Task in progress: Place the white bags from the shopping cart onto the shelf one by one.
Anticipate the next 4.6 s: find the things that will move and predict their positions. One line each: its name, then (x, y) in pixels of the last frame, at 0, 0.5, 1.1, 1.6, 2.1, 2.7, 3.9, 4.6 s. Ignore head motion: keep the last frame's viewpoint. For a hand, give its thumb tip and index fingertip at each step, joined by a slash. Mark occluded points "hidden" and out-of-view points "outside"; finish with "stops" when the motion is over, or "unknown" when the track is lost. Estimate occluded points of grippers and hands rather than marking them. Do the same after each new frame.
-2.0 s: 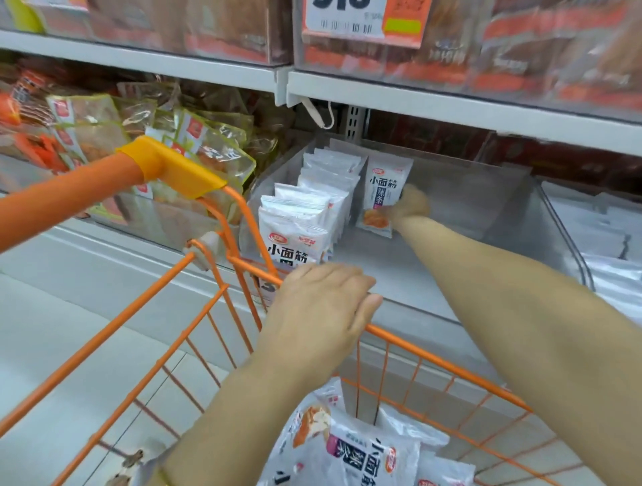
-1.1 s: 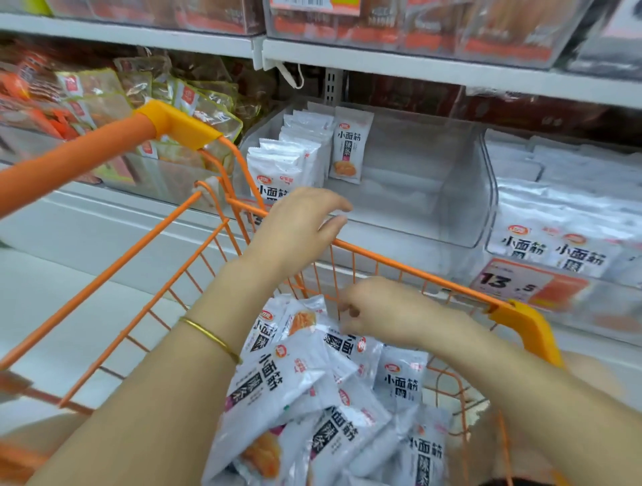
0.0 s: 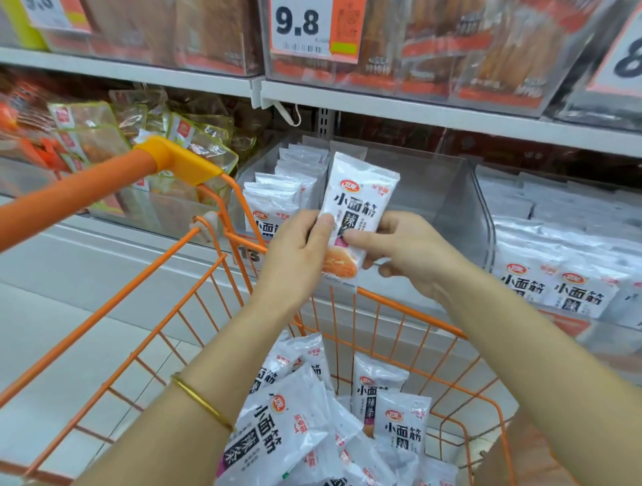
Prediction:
white snack bag: (351, 218) (348, 189) (341, 183) stops
white snack bag: (373, 391) (373, 391) (373, 391) (373, 391) (381, 421) (388, 285) (339, 191) (338, 194)
left hand: (331, 209)/(341, 226) (336, 259)/(330, 253) (336, 258)/(328, 255) (347, 257)/(344, 240) (353, 252)/(353, 235) (394, 262)/(391, 265) (340, 267)/(329, 258) (350, 266)/(336, 238)
right hand: (344, 234)/(344, 235) (344, 197)/(351, 197) (351, 193)/(360, 188) (399, 399)/(371, 389) (423, 425)/(404, 420) (394, 246)/(397, 200) (340, 202)/(348, 199) (300, 384)/(338, 403)

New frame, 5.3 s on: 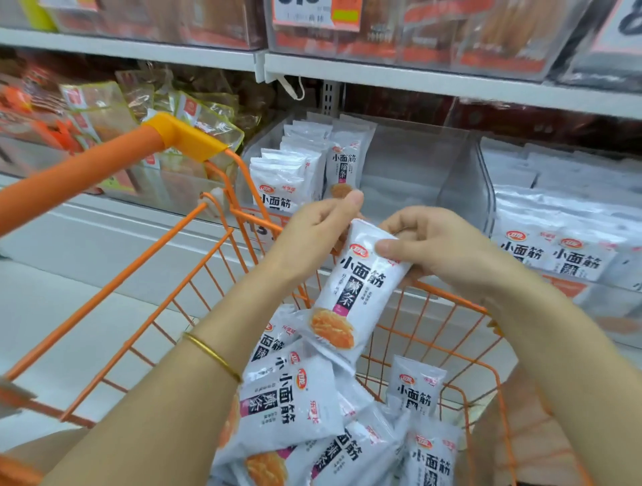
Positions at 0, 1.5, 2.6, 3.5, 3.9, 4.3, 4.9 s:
white snack bag: (354, 293) (341, 175) (347, 152) (347, 152) (347, 152) (347, 152) hidden
white snack bag: (414, 391) (414, 391) (434, 412) (369, 219) (372, 160) (343, 177) (342, 166)
left hand: (364, 194)/(359, 234) (344, 238)/(334, 231) (363, 233)/(365, 217) (362, 194)/(367, 207) (341, 210)/(337, 200) (352, 235)/(340, 218) (353, 233)/(342, 207)
right hand: (372, 249)/(375, 245) (338, 174)/(360, 166) (424, 371)/(417, 378) (395, 187)/(392, 211) (373, 170)/(374, 172) (351, 185)/(350, 184) (357, 174)/(371, 166)

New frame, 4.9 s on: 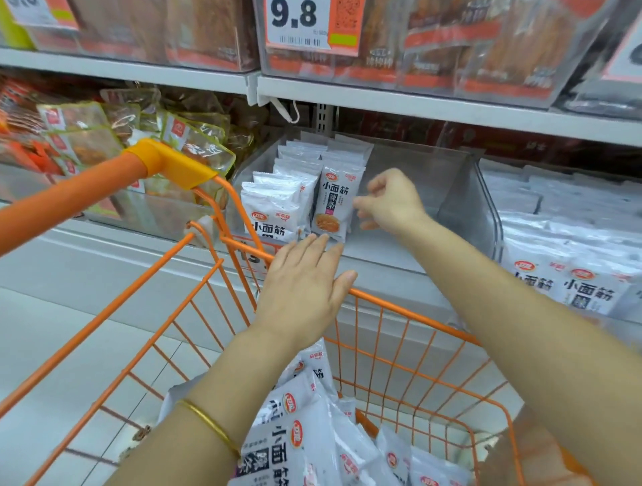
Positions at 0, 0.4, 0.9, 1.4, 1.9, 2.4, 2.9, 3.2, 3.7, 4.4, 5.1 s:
white snack bag: hidden hidden (433, 408) (367, 262) (345, 210) (336, 207) (335, 203) (335, 203) (335, 203) (335, 203) hidden
white snack bag: (437, 472) (437, 472) (437, 472) (437, 472) (437, 472) (437, 472) (437, 472) outside (431, 346) (356, 199) (329, 215)
left hand: (354, 269)/(340, 236) (373, 276)/(364, 248) (398, 260)/(393, 271) (351, 218)/(344, 251) (351, 267)/(342, 237) (352, 267)/(341, 242) (375, 274)/(371, 255) (378, 271)/(385, 257) (426, 287)/(415, 290) (340, 250)/(332, 226) (347, 261)/(335, 241)
right hand: (355, 199)/(369, 191) (405, 449)/(381, 417) (409, 342)/(423, 338) (379, 231)/(374, 254) (345, 228)/(349, 219) (333, 215)/(344, 215) (412, 441)/(405, 418) (440, 480)/(437, 458) (423, 287)/(448, 289) (351, 213)/(354, 210) (353, 224)/(368, 217)

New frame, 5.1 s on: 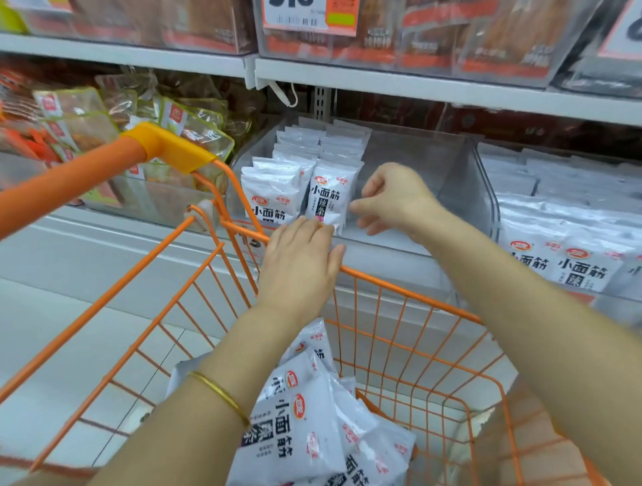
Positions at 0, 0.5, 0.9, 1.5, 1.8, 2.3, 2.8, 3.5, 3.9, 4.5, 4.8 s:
white snack bag: (311, 343) (301, 344) (354, 324) (372, 177) (329, 193) (331, 202) (330, 199) (330, 199) (330, 199) hidden hidden
white snack bag: (281, 433) (281, 433) (281, 433) (281, 433) (281, 433) (281, 433) (280, 444) (370, 298) (365, 165) (322, 208) (322, 205)
left hand: (346, 241)/(335, 224) (328, 236)/(327, 218) (344, 213)/(343, 222) (302, 198)/(307, 190) (325, 233)/(321, 221) (324, 233)/(324, 221) (339, 238)/(345, 226) (370, 221)/(353, 249) (299, 220)/(309, 214) (305, 232)/(305, 217) (305, 227)/(311, 210)
right hand: (352, 207)/(367, 200) (312, 351)/(312, 355) (360, 291)/(373, 307) (370, 190)/(374, 188) (327, 222)/(331, 209) (345, 218)/(362, 207) (323, 381)/(349, 390) (385, 229)/(386, 237) (372, 170)/(371, 162) (322, 234)/(328, 219) (347, 217)/(363, 220)

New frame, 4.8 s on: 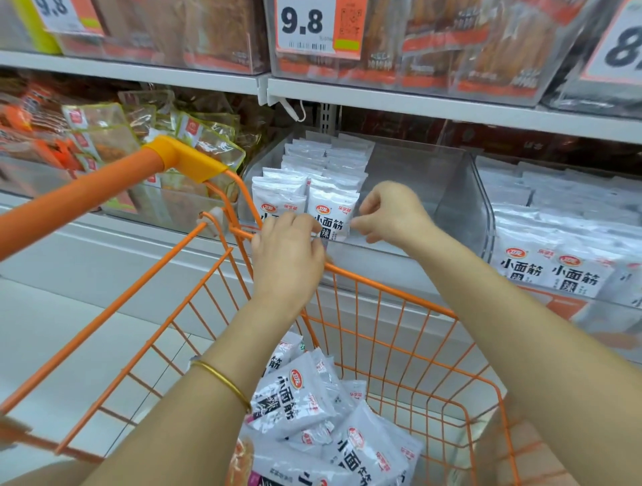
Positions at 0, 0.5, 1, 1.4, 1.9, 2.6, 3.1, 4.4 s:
white snack bag: (288, 398) (289, 398) (348, 263) (359, 174) (326, 218) (330, 209) stops
white snack bag: (283, 354) (283, 354) (283, 354) (283, 354) (283, 354) (265, 379) (342, 275) (381, 173)
left hand: (311, 233)/(317, 217) (328, 227)/(337, 223) (344, 208)/(337, 241) (298, 230)/(304, 221) (300, 235)/(299, 224) (305, 225)/(312, 217) (357, 201)/(353, 236) (374, 252)/(366, 246)
right hand: (351, 224)/(366, 227) (300, 384)/(323, 378) (365, 213)/(371, 219) (368, 177)/(367, 165) (332, 232)/(338, 233) (272, 348)/(285, 336) (374, 250)/(387, 243) (372, 190)/(380, 187)

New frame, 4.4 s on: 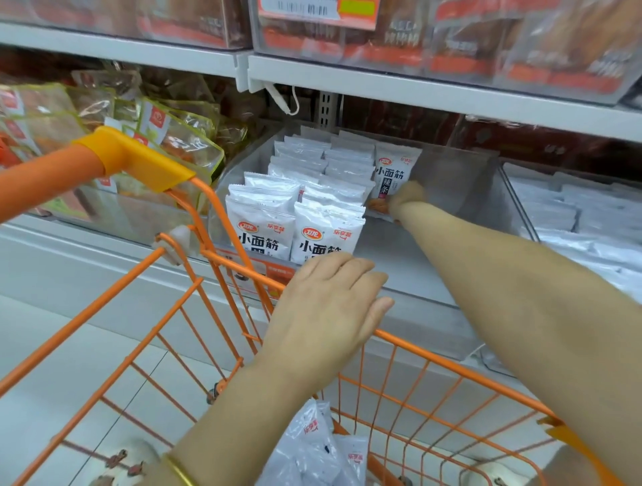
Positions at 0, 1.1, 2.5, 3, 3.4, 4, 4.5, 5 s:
white snack bag: (390, 180) (410, 182) (410, 182) hidden hidden hidden hidden hidden
white snack bag: hidden (317, 455) (391, 195) (388, 190) (396, 195) stops
white snack bag: hidden hidden hidden hidden outside outside (413, 386) (419, 207)
left hand: (384, 293)/(373, 279) (342, 334)/(339, 326) (377, 302)/(370, 256) (376, 299)/(370, 255) (388, 320)/(380, 269) (374, 317)/(373, 293) (400, 293)/(396, 312) (379, 316)/(371, 282)
right hand: (377, 198)/(386, 195) (334, 461)/(357, 475) (390, 207)/(398, 199) (398, 203)/(409, 195) (406, 335)/(412, 329) (361, 476)/(380, 481) (439, 267)/(435, 294) (422, 211)/(428, 210)

